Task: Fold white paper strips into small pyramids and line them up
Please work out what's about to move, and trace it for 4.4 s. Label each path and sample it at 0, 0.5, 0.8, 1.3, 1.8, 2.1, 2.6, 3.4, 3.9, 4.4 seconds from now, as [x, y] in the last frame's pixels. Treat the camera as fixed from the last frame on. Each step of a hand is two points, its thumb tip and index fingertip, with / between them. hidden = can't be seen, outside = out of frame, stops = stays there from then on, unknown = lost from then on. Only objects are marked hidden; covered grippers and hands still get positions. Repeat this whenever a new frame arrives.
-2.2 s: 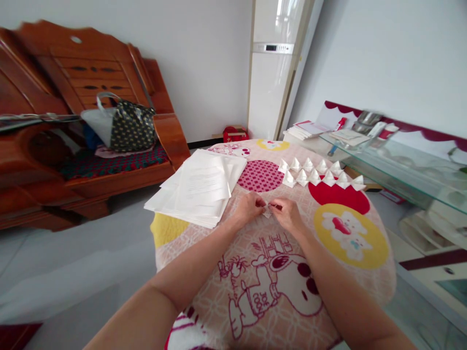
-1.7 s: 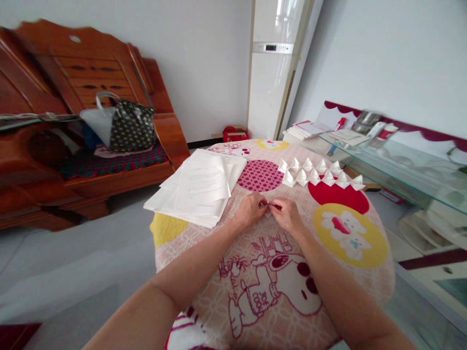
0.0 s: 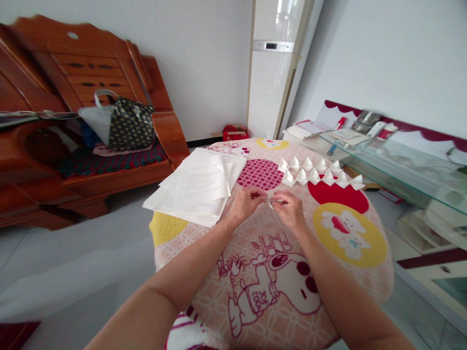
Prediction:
left hand: [264, 198]/[266, 198] [266, 203]/[267, 203] [270, 204]/[267, 203] [261, 206]/[268, 200] [263, 202]/[267, 200] [261, 204]/[268, 200] [267, 204]/[266, 204] [262, 206]/[266, 200] [260, 201]/[265, 200] [262, 207]/[268, 199]

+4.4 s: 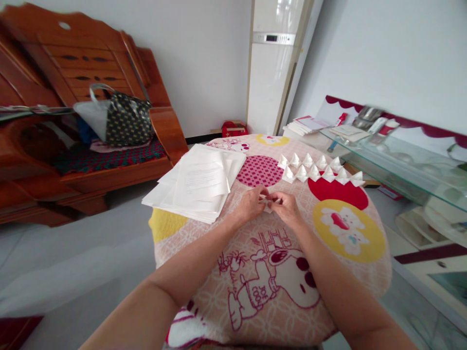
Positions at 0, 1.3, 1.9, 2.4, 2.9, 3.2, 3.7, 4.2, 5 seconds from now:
left hand: [261, 203]/[268, 196] [263, 205]/[265, 207] [264, 205]/[265, 207] [263, 204]/[265, 207] [262, 204]/[265, 206] [262, 204]/[264, 205] [262, 202]/[265, 205] [266, 202]/[269, 206] [255, 178]/[257, 189]
right hand: [269, 204]/[266, 200] [278, 202]/[269, 204] [276, 202]/[268, 201] [278, 195]/[275, 198] [277, 197]/[279, 205] [277, 200]/[277, 204] [279, 202]/[275, 202] [279, 199]/[286, 209] [282, 195]/[284, 202]

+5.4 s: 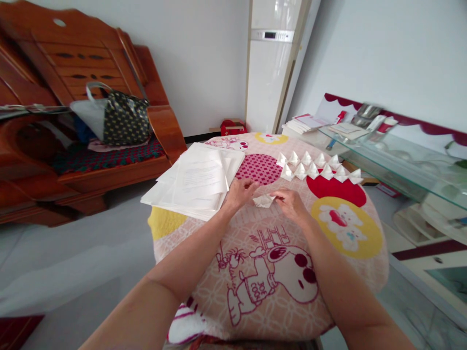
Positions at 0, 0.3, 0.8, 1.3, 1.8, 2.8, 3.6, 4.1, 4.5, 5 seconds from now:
small folded white paper pyramid: [263, 201] [269, 201] [268, 202] [282, 195] [295, 188] stops
white printed paper slips: hidden hidden hidden hidden hidden [223, 166] [223, 166] [219, 168] [215, 166] [247, 183]
left hand: [258, 183]/[258, 190] [266, 203]/[266, 198] [265, 207]/[266, 198] [256, 182]/[256, 184] [253, 190]/[257, 190] [235, 181]/[239, 179] [219, 194]/[223, 180] [218, 191]/[222, 183] [215, 179]/[215, 182] [261, 197]/[254, 204]

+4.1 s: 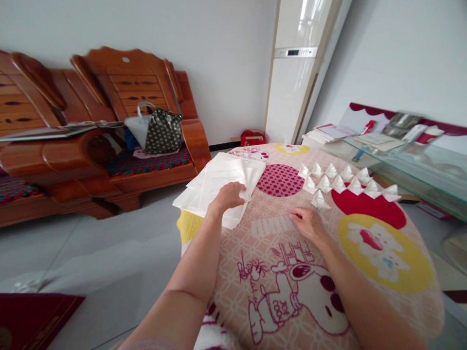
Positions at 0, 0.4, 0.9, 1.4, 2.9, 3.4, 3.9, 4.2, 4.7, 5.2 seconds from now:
white printed paper slips: [246, 178] [243, 176] [275, 195] [285, 203] [282, 227] [282, 227] [282, 230] stops
left hand: [240, 199]/[244, 191] [238, 187]/[237, 190] [284, 208]/[277, 215] [268, 209]/[260, 211] [262, 216]/[262, 208] [260, 216]/[259, 204] [255, 220]/[256, 202] stops
right hand: [291, 215]/[294, 223] [292, 215]/[294, 223] [291, 215]/[287, 214] [304, 218]/[309, 224] [306, 233]/[298, 219] [306, 235]/[296, 222] [307, 238]/[296, 223] stops

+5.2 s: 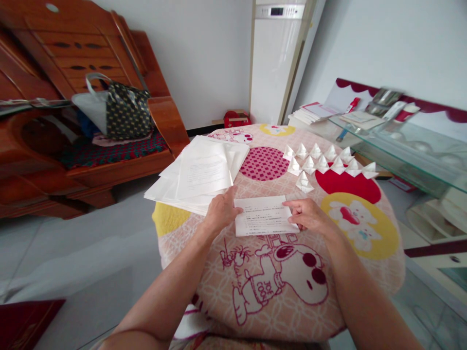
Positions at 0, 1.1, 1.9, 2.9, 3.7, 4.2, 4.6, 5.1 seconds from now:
left hand: [238, 208]/[236, 188] [237, 207]/[243, 192] [256, 228]/[270, 221] [261, 231]/[273, 222] [262, 232]/[272, 219] [263, 232]/[270, 212] [263, 232]/[267, 211] [233, 234]/[253, 219]
right hand: [292, 221]/[281, 205] [292, 221]/[281, 206] [290, 221]/[282, 204] [278, 224]/[277, 228] [296, 233]/[296, 234] [278, 228]/[279, 229] stops

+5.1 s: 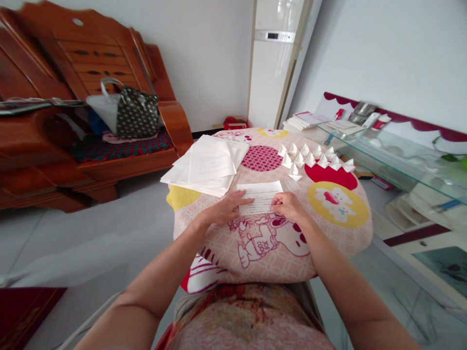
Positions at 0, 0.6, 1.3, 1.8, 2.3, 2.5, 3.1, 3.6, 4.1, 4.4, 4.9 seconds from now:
white printed paper slips: [260, 197] [263, 199] [261, 198] [261, 189] [279, 223] [281, 228] [280, 228] [277, 227] [279, 228] [278, 229] [275, 227]
left hand: [235, 213]/[252, 202] [270, 187]/[277, 178] [269, 183]/[269, 184] [266, 167]/[256, 172] [263, 173]/[267, 174] [276, 184]/[276, 189] [283, 185]/[277, 189] [284, 183]/[277, 187] [284, 186]/[278, 190] [284, 185]/[278, 188] [281, 190]/[277, 191]
right hand: [273, 210]/[273, 209] [290, 193]/[287, 197] [285, 190]/[283, 191] [284, 192]/[285, 195] [284, 187]/[288, 194] [279, 191]/[283, 197] [280, 190]/[287, 197] stops

